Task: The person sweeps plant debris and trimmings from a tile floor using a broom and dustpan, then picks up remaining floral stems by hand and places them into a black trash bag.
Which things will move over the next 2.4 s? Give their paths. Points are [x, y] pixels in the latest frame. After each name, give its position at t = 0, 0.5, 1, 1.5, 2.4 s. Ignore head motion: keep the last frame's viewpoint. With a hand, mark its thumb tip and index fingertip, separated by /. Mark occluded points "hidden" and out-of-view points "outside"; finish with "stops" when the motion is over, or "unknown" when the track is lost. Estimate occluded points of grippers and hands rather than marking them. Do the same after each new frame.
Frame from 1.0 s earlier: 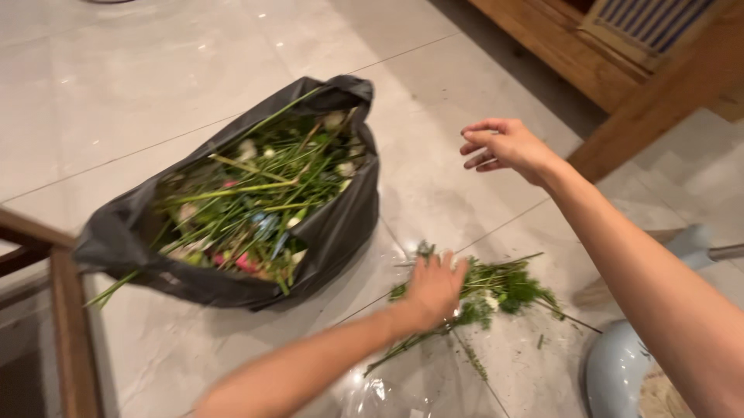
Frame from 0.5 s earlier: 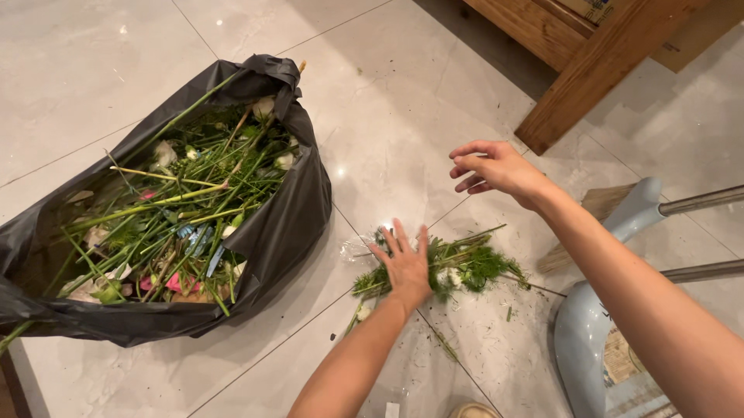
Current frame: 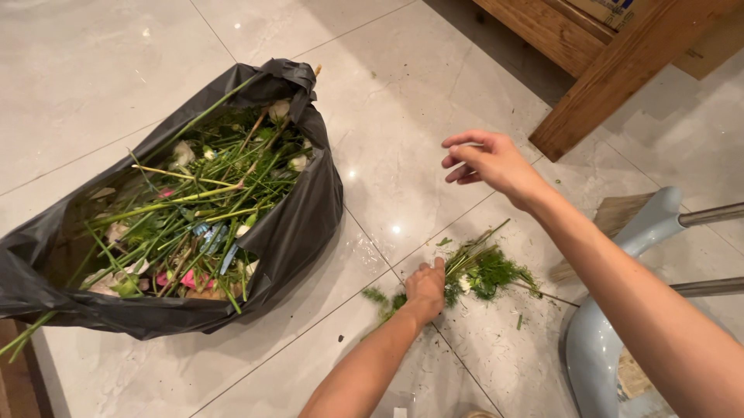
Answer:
bunch of green flower stems: [430, 282] [373, 188] [157, 24] [216, 198] [214, 211]
black trash bag with plant trimmings: [186, 211] [186, 211] [215, 222] [228, 217] [218, 221]
left hand: [434, 296]/[437, 268] [389, 199]/[387, 150] [182, 79]/outside [215, 218]/[229, 184] [221, 179]/[226, 175]
right hand: [452, 153]/[443, 147] [515, 43]/[505, 31] [241, 140]/[274, 73] [357, 128]/[350, 122] [300, 133]/[305, 128]

